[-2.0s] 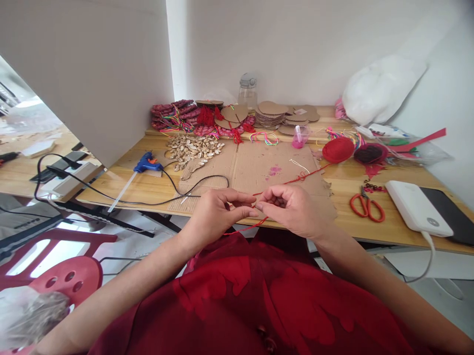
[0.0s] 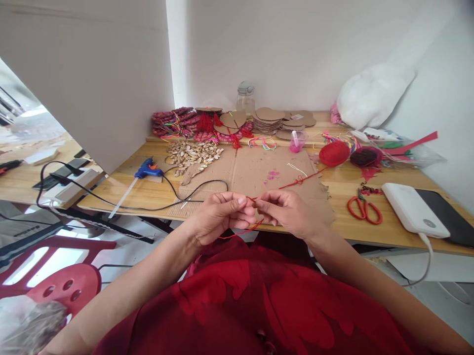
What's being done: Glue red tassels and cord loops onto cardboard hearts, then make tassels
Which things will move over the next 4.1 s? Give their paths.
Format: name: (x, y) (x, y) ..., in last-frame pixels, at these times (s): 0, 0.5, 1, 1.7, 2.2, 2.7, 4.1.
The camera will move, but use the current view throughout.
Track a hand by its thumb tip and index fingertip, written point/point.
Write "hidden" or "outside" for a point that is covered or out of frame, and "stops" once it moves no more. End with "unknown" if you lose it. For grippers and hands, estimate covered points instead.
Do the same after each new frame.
red yarn tassel bundle: (252, 202) (248, 197) (251, 204) (260, 203) (239, 184) (258, 198) (238, 190)
left hand: (251, 200)/(250, 207) (243, 178)/(240, 182) (252, 193)/(249, 194) (261, 208)/(257, 211) (234, 166)/(234, 170) (258, 203)/(256, 200) (237, 180)/(238, 185)
right hand: (254, 203)/(256, 212) (248, 212)/(248, 222) (259, 213)/(262, 226) (265, 177)/(265, 187) (248, 207)/(246, 218) (267, 186)/(264, 199) (252, 195)/(252, 207)

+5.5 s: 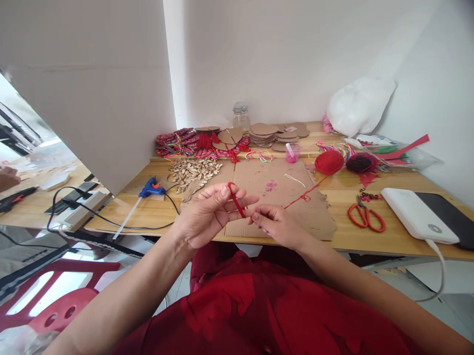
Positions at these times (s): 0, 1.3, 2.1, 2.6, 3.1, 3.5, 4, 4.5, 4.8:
red yarn tassel bundle: (236, 201) (250, 191) (117, 172) (87, 188) (118, 187) (206, 205) (175, 186) (197, 198) (172, 194)
red yarn ball: (329, 162) (329, 162) (331, 157) (340, 160) (337, 163) stops
left hand: (232, 189)/(235, 194) (252, 182)/(251, 187) unknown
right hand: (250, 212)/(251, 224) (295, 173)/(296, 181) (308, 169)/(305, 173) (317, 173)/(309, 168) (308, 183)/(300, 166) (228, 200)/(211, 194) (304, 176)/(303, 185) (239, 192)/(223, 174) (234, 197)/(233, 206)

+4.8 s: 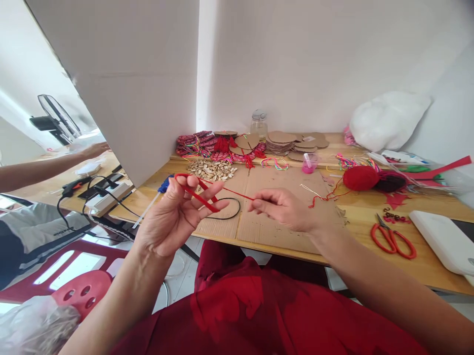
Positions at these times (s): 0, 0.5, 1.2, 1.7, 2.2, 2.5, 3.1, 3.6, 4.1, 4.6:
red yarn tassel bundle: (197, 193) (210, 198) (226, 207) (232, 198) (256, 221) (259, 226) (251, 210) (258, 203) (264, 194) (268, 192)
left hand: (179, 180)/(183, 184) (195, 184)/(199, 188) (216, 190)/(218, 196) (231, 189)/(228, 192) (259, 214)/(258, 218) (263, 217)/(262, 219) (251, 196)/(252, 197) (256, 188)/(258, 186) (261, 179)/(260, 181) (263, 181)/(264, 182)
right hand: (252, 202)/(249, 211) (315, 196)/(310, 194) (248, 201)/(246, 211) (244, 229)/(248, 242) (262, 206)/(261, 220) (264, 201)/(264, 212) (267, 207)/(259, 214) (268, 211)/(266, 214) (272, 207)/(274, 201) (273, 205)/(270, 205)

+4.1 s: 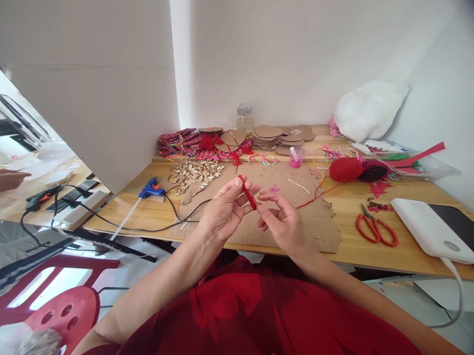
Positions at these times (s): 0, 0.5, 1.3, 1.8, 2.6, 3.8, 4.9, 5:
red yarn tassel bundle: (248, 194) (253, 192) (252, 196) (249, 199) (260, 205) (262, 209) (266, 207) (267, 209)
red-handled scissors: (374, 227) (374, 227) (368, 222) (342, 225) (290, 230) (288, 229) stops
left hand: (244, 179)/(244, 180) (246, 180)/(248, 181) (252, 183)/(255, 190) (256, 196)/(254, 194) (263, 212)/(265, 206) (264, 217)/(265, 210) (266, 219)/(270, 210) (267, 220)/(271, 212)
right hand: (257, 208)/(260, 201) (258, 205)/(256, 204) (364, 221)/(380, 232) unknown

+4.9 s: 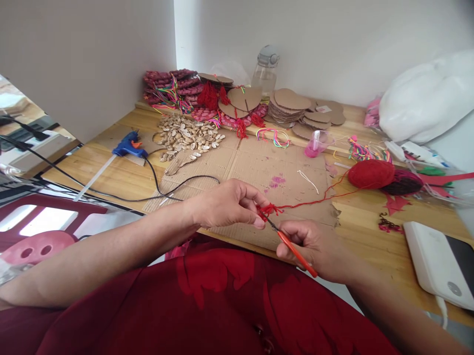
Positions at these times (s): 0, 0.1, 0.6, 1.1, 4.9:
red yarn tassel bundle: (267, 211) (269, 213) (256, 211) (247, 174) (264, 197)
red-handled scissors: (290, 245) (290, 247) (318, 227) (366, 238) (370, 242)
left hand: (265, 228)/(272, 215) (266, 229)/(272, 217) (266, 214)/(271, 202) (255, 163)/(249, 157) unknown
right hand: (270, 253)/(293, 253) (268, 254)/(291, 252) (299, 232)/(312, 239) (362, 237)/(372, 247) (267, 203)/(264, 216)

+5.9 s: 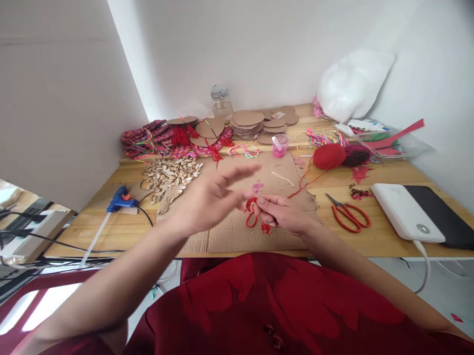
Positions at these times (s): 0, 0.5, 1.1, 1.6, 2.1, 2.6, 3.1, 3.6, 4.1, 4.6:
red yarn tassel bundle: (253, 205) (254, 208) (259, 194) (256, 185) (254, 185) (256, 187) (261, 187) (258, 187) (254, 183) (262, 182)
left hand: (257, 199)/(260, 173) (261, 214)/(269, 208) (262, 194)/(261, 200) (252, 174)/(256, 172) (253, 171)/(256, 173) (252, 173)/(257, 174) (258, 171)/(263, 173) (252, 170)/(257, 170) (246, 167)/(251, 166) (258, 169)/(261, 169)
right hand: (256, 200)/(257, 216) (256, 208)/(259, 223) (262, 191)/(265, 206) (260, 182)/(258, 192) (256, 185)/(259, 197) (264, 184)/(259, 172) (256, 192)/(253, 198) (254, 197)/(251, 206) (264, 195)/(255, 187) (257, 189)/(254, 197)

